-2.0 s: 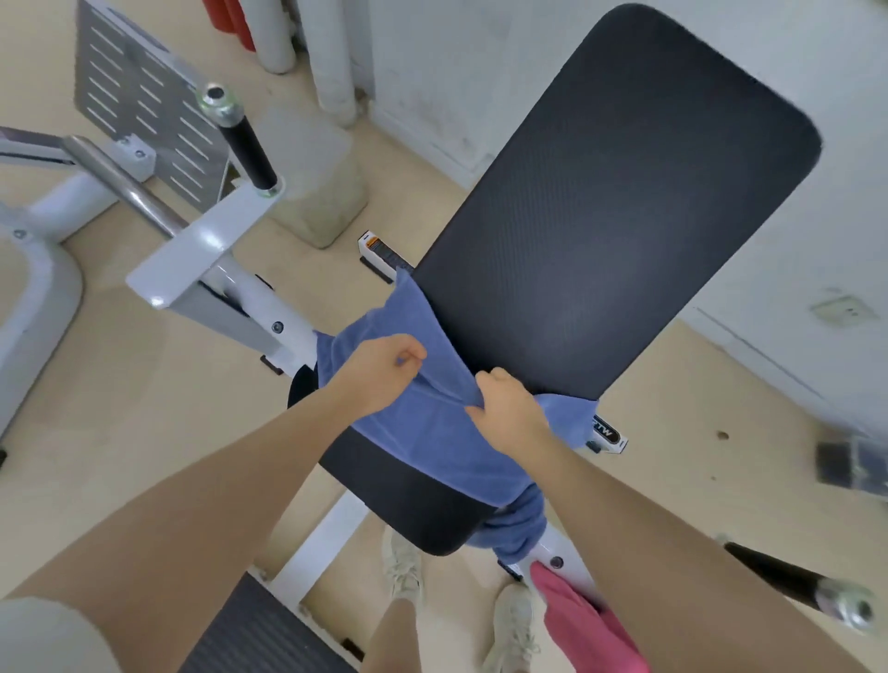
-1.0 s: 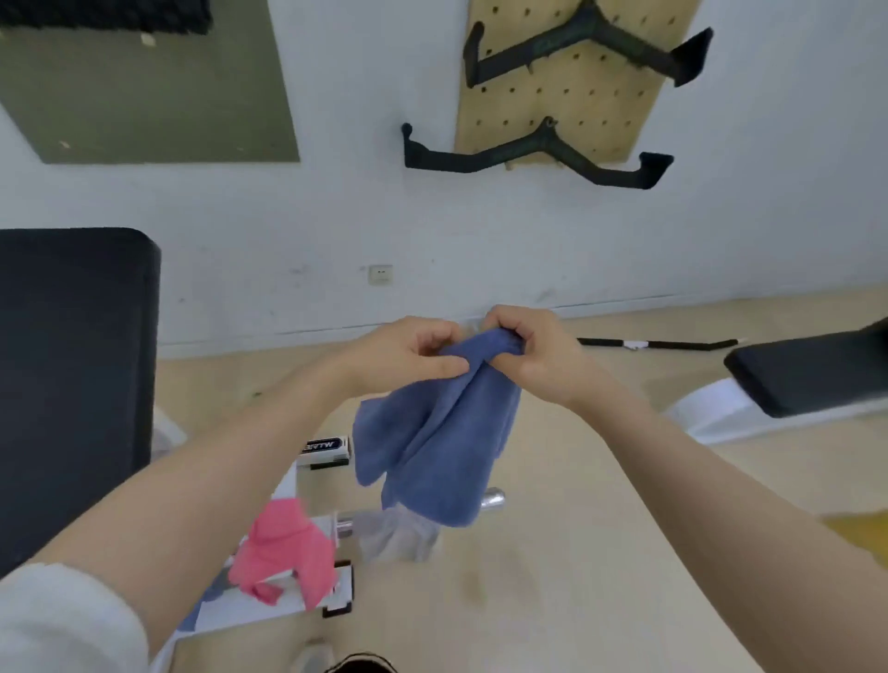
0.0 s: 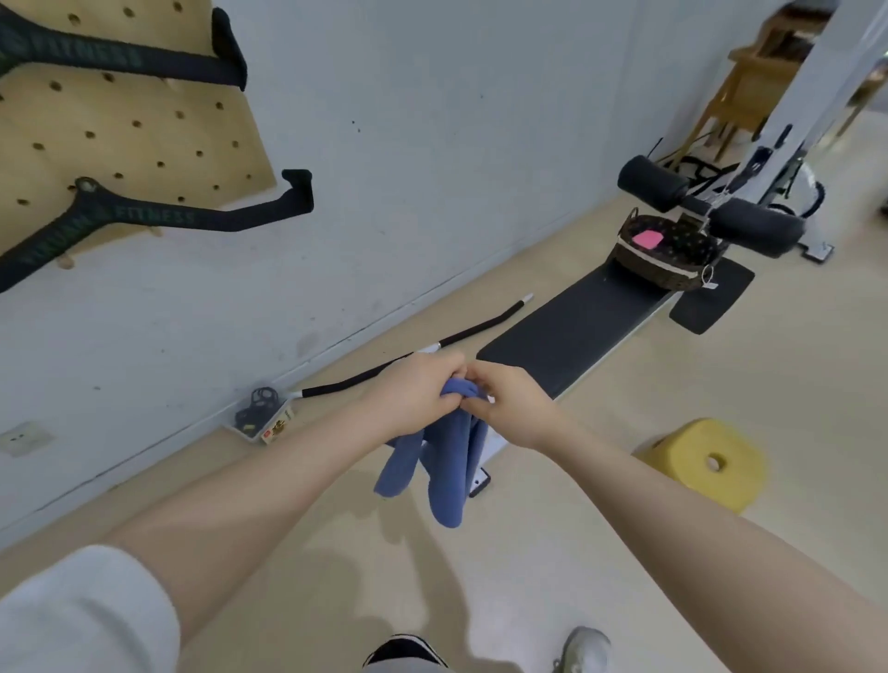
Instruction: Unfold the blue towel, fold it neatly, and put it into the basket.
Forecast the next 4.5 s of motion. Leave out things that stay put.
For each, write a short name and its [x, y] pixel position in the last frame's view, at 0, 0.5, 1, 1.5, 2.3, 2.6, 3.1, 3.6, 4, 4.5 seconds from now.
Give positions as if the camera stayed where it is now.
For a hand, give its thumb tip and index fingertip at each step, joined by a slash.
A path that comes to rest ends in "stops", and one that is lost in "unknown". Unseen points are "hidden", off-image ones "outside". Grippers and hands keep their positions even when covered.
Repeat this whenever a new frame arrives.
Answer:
blue towel: [444, 447] [632, 322] [606, 232] [572, 174] [582, 310] [603, 318] [608, 313] [590, 344] [585, 347] [562, 369]
left hand: [455, 391]/[448, 389] [601, 301]/[596, 298] [562, 229]/[563, 227] [547, 196]/[545, 196] [570, 346]/[566, 347] [587, 359]/[584, 361] [559, 356]/[550, 352] [535, 361]/[535, 369] [535, 391]/[541, 393] [526, 408]/[529, 409]
right hand: [465, 399]/[463, 398] [630, 278]/[625, 282] [631, 218]/[622, 222] [619, 166]/[611, 177] [595, 312]/[597, 312] [624, 320]/[630, 323] [586, 342]/[585, 346] [536, 364]/[523, 364] [513, 344]/[509, 349] [484, 351]/[474, 359]

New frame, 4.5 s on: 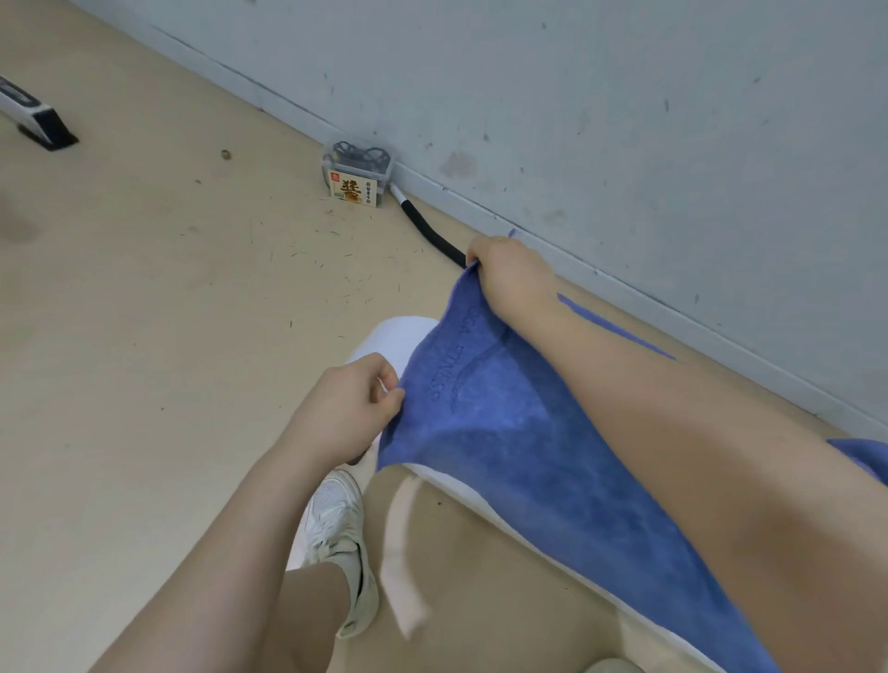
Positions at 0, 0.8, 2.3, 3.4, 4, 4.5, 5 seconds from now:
blue towel: [555, 465] [625, 456] [709, 447] [797, 504] [809, 523] outside outside
left hand: [395, 386]/[394, 392] [778, 516]/[783, 493] outside outside outside outside outside
right hand: [504, 265]/[480, 259] outside outside outside outside outside outside

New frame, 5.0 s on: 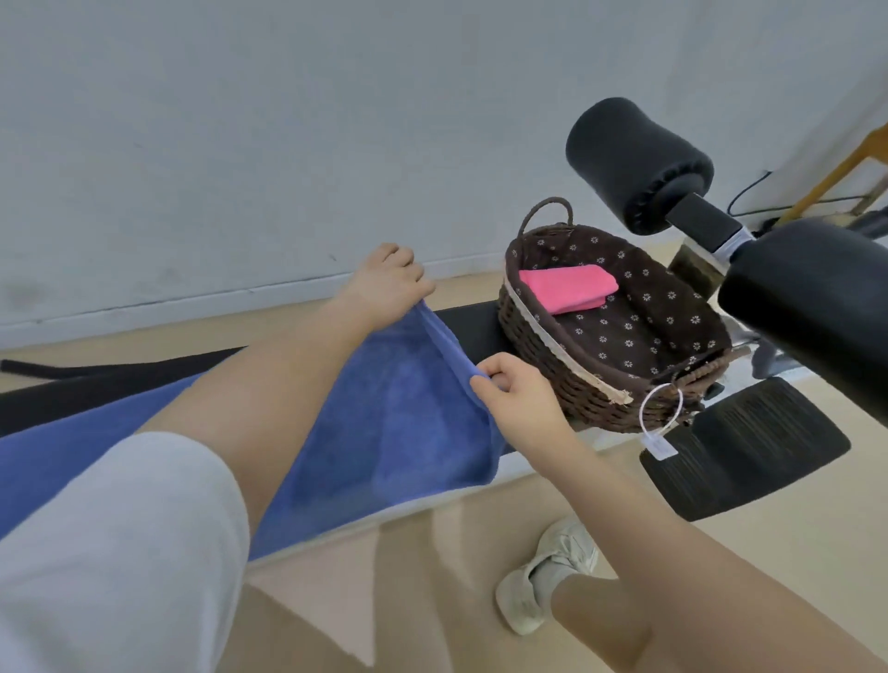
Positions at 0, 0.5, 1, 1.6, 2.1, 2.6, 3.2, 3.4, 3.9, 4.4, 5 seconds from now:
blue towel: [354, 437] [173, 439] [212, 444] [169, 501] [145, 513] [162, 503] [164, 504] [182, 493] [254, 461] [294, 426] [276, 430]
left hand: [396, 286]/[416, 283] outside/[15, 416] outside outside outside outside [11, 436]/outside [9, 445]/[8, 436] [121, 390]/[121, 387] [147, 322]/[136, 313] [118, 460]/[113, 488]
right hand: [475, 376]/[472, 385] [11, 547]/[7, 542] [28, 508]/[22, 528] [70, 414]/[75, 399] [11, 404]/[5, 416] [57, 423]/[60, 427] [26, 423]/[40, 424] [147, 387]/[150, 394] [354, 349]/[348, 361] [375, 281]/[369, 280] [282, 477]/[299, 451]

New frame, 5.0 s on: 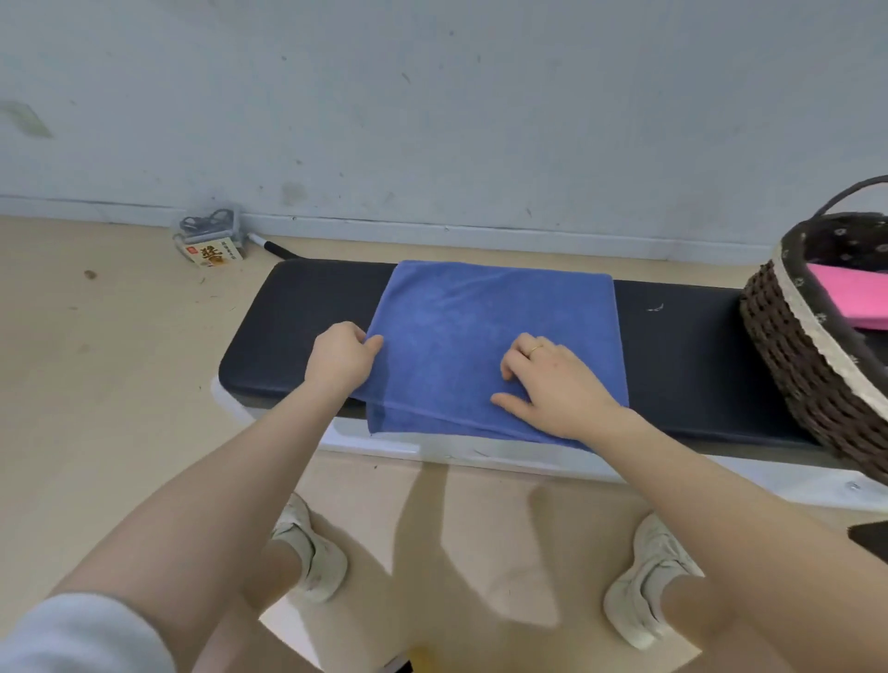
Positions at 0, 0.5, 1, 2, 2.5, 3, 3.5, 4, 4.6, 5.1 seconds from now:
blue towel: [488, 350] [498, 360] [498, 359] [500, 369] [505, 377] [512, 378] [518, 392] [524, 407] [541, 388] [534, 338]
left hand: [373, 332]/[365, 352] [389, 385]/[387, 401] [385, 408]/[386, 416] [384, 382]/[372, 399] [374, 408]/[362, 411] [393, 418]/[391, 426] [389, 428]/[376, 419] [394, 432]/[395, 419] [411, 407]/[400, 415] [433, 271]/[440, 293]
right hand: [494, 390]/[510, 375] [544, 435]/[541, 394] [545, 422]/[551, 401] [627, 420]/[611, 403] [662, 487]/[640, 473] [654, 470]/[645, 463] [665, 476]/[645, 474] [667, 474]/[673, 478] [679, 380]/[682, 393] [653, 300]/[643, 298]

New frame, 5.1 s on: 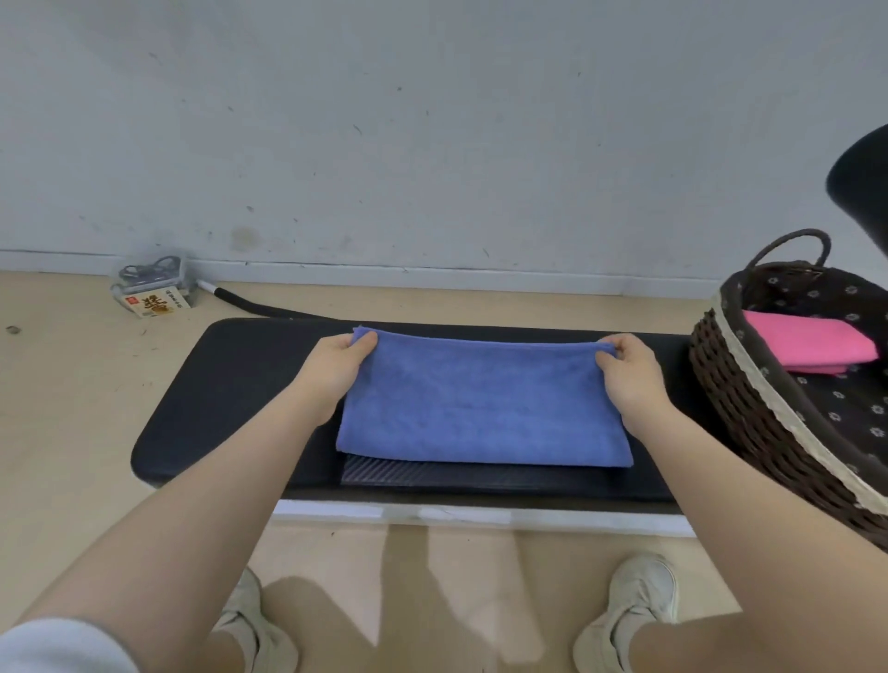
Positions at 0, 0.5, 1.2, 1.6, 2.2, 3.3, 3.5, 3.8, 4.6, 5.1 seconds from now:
blue towel: [484, 400] [485, 386] [474, 387] [474, 387] [506, 391] [435, 397] [437, 392] [435, 394] [450, 401] [469, 399]
left hand: [377, 330]/[386, 353] [380, 317]/[366, 334] [447, 412]/[422, 343] [443, 417]/[406, 346] [521, 421]/[507, 343] [417, 375]/[410, 387] [400, 368]/[407, 348] [393, 374]/[397, 350] [448, 425]/[440, 357] [491, 437]/[486, 364]
right hand: [604, 352]/[594, 349] [600, 342]/[599, 346] [482, 385]/[491, 345] [583, 391]/[611, 370] [585, 374]/[582, 373] [448, 361]/[448, 327] [440, 402]/[466, 336] [431, 429]/[467, 348] [474, 414]/[498, 386] [478, 371]/[476, 373]

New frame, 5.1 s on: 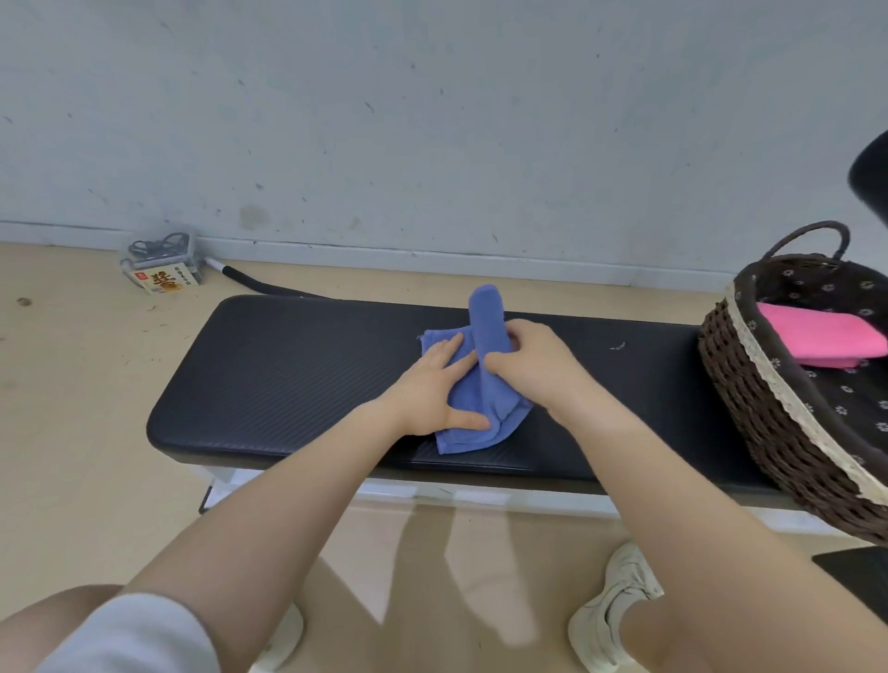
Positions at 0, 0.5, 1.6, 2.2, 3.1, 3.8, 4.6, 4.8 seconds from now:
blue towel: [479, 382] [443, 381] [555, 395] outside [822, 401] [861, 400] hidden hidden
left hand: [499, 420]/[495, 348] [432, 331]/[424, 313] [527, 391]/[543, 304] [880, 313]/[858, 274] [790, 356]/[790, 348] [752, 341]/[737, 337] [146, 316]/[159, 313] outside
right hand: [489, 354]/[486, 356] [435, 369]/[438, 365] [569, 422]/[548, 363] outside [817, 370]/[819, 303] [824, 327]/[799, 340] [296, 326]/[293, 324] outside

